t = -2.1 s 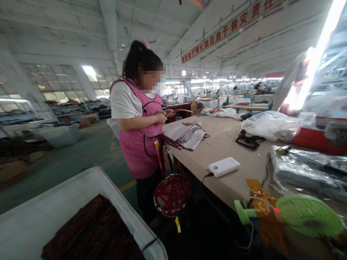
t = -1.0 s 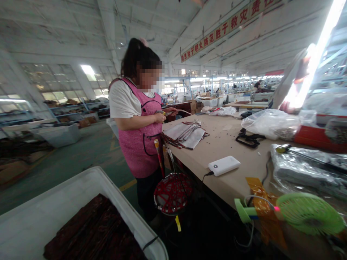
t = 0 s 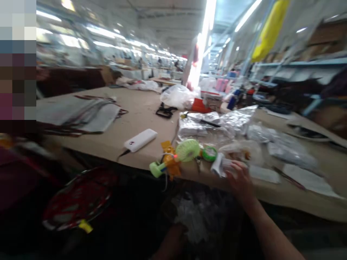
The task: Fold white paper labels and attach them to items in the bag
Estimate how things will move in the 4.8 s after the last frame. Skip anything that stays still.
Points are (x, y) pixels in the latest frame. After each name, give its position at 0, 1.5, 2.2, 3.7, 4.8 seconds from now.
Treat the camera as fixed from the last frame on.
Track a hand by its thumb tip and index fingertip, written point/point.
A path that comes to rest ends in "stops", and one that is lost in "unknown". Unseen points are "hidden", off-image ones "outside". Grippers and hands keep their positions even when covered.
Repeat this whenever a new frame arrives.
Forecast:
white paper labels: hidden (230, 177) (218, 201) (221, 209) (215, 208)
left hand: (189, 237)/(192, 232) (224, 192)/(226, 196) (221, 193)/(221, 194) (229, 200)/(229, 201) (216, 198)/(217, 199)
right hand: (231, 173)/(232, 167) (235, 187)/(232, 188) (233, 182)/(234, 170) (224, 215)/(220, 217) (274, 188)/(270, 186)

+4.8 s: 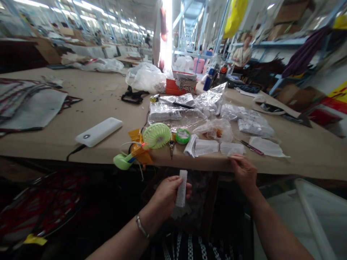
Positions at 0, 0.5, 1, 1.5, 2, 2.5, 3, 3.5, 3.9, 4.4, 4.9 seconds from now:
white paper labels: (182, 188) (178, 189) (177, 189) (180, 197) (176, 203) (181, 211) (176, 202) (171, 202) (168, 193) (170, 170) (170, 168)
left hand: (183, 179)/(184, 180) (185, 183)/(186, 182) (182, 180)/(181, 183) (184, 184)/(187, 186) (184, 193)/(186, 196) (189, 202)/(190, 206) (184, 193)/(186, 197) (179, 191)/(179, 196) (175, 184)/(176, 190) (168, 167)/(171, 169) (167, 164)/(171, 166)
right hand: (233, 159)/(231, 158) (183, 197)/(178, 199) (181, 199)/(177, 202) (184, 181)/(185, 180) (182, 186)/(182, 184) (187, 202)/(183, 199) (182, 192)/(177, 180) (177, 187)/(174, 177) (173, 177)/(175, 181) (173, 165)/(173, 168) (173, 163)/(173, 166)

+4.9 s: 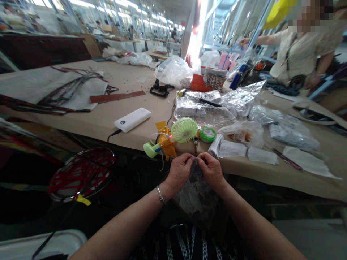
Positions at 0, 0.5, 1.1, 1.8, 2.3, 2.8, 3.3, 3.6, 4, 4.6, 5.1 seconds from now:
white paper labels: hidden hidden hidden hidden (219, 155) (211, 168) (211, 175) (212, 177) (209, 180) (208, 181) (206, 181)
left hand: (193, 159)/(196, 161) (194, 157)/(197, 160) (194, 160)/(197, 164) (190, 175)/(193, 176) (212, 169)/(214, 174) (216, 163)/(217, 164) (216, 169)/(219, 172) (217, 174)/(220, 176) (216, 176)/(219, 178) (213, 176)/(216, 178) (212, 177)/(212, 178)
right hand: (199, 159)/(197, 162) (199, 157)/(198, 160) (200, 161)/(198, 163) (220, 158)/(218, 156) (221, 165)/(219, 166) (226, 165)/(224, 157) (228, 172)/(223, 170) (215, 187)/(210, 188) (227, 183)/(224, 175) (260, 168)/(257, 166) (210, 192)/(205, 194)

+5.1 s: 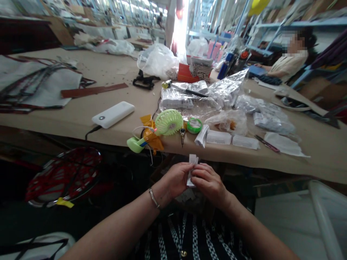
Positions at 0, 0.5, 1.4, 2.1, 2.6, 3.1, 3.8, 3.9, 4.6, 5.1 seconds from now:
white paper labels: (192, 170) (191, 172) (194, 184) (190, 182) (188, 181) (184, 170) (181, 156) (181, 156) (182, 154) hidden
left hand: (197, 167)/(198, 167) (197, 168)/(198, 169) (201, 177)/(202, 183) (197, 175)/(198, 180) (195, 173)/(197, 177) (190, 168)/(191, 175) (179, 151)/(182, 155) (179, 151)/(182, 154) (179, 148)/(182, 151) (175, 158)/(178, 157)
right hand: (195, 181)/(191, 183) (195, 185)/(190, 182) (199, 174)/(193, 166) (197, 172)/(192, 164) (195, 169)/(194, 164) (189, 162)/(191, 165) (185, 151)/(184, 154) (185, 151)/(184, 153) (185, 148)/(184, 151) (192, 143)/(190, 145)

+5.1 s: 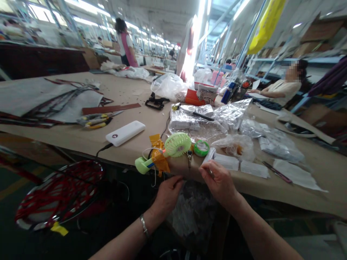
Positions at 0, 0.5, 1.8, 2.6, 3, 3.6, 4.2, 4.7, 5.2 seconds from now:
white paper labels: hidden hidden (203, 193) (206, 198) (207, 200) (203, 201) (201, 200) (200, 201) (204, 212)
left hand: (182, 182)/(185, 180) (184, 191)/(187, 192) (207, 185)/(207, 187) (212, 192)/(213, 193) (212, 193)/(213, 194) (207, 192)/(207, 194) (208, 195)/(207, 195) (206, 193)/(207, 195) (212, 204)/(215, 208)
right hand: (202, 169)/(200, 170) (216, 160)/(216, 161) (219, 183)/(220, 170) (212, 205)/(207, 206) (213, 208)/(207, 206) (252, 183)/(248, 179) (205, 211)/(199, 212) (207, 213)/(203, 205) (209, 196)/(210, 198)

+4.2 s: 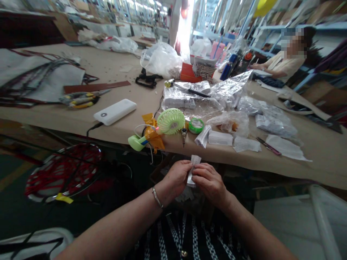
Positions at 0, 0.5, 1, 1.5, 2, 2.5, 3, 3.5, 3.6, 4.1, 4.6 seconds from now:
white paper labels: (193, 171) (192, 173) (195, 181) (195, 190) (193, 190) (188, 186) (184, 183) (183, 163) (183, 161) (183, 155) (183, 155)
left hand: (199, 167)/(198, 167) (198, 165)/(199, 167) (203, 173)/(205, 177) (203, 183)/(204, 187) (202, 182)/(204, 186) (199, 178)/(198, 183) (192, 173)/(192, 180) (186, 164)/(188, 167) (184, 159)/(186, 163) (181, 151)/(184, 155) (181, 149)/(183, 154)
right hand: (196, 180)/(191, 181) (198, 181)/(194, 176) (200, 168)/(201, 170) (205, 187)/(191, 174) (201, 177)/(193, 170) (196, 177)/(192, 166) (191, 168)/(191, 168) (186, 160)/(186, 162) (186, 157)/(185, 159) (186, 151)/(185, 153) (186, 149)/(185, 152)

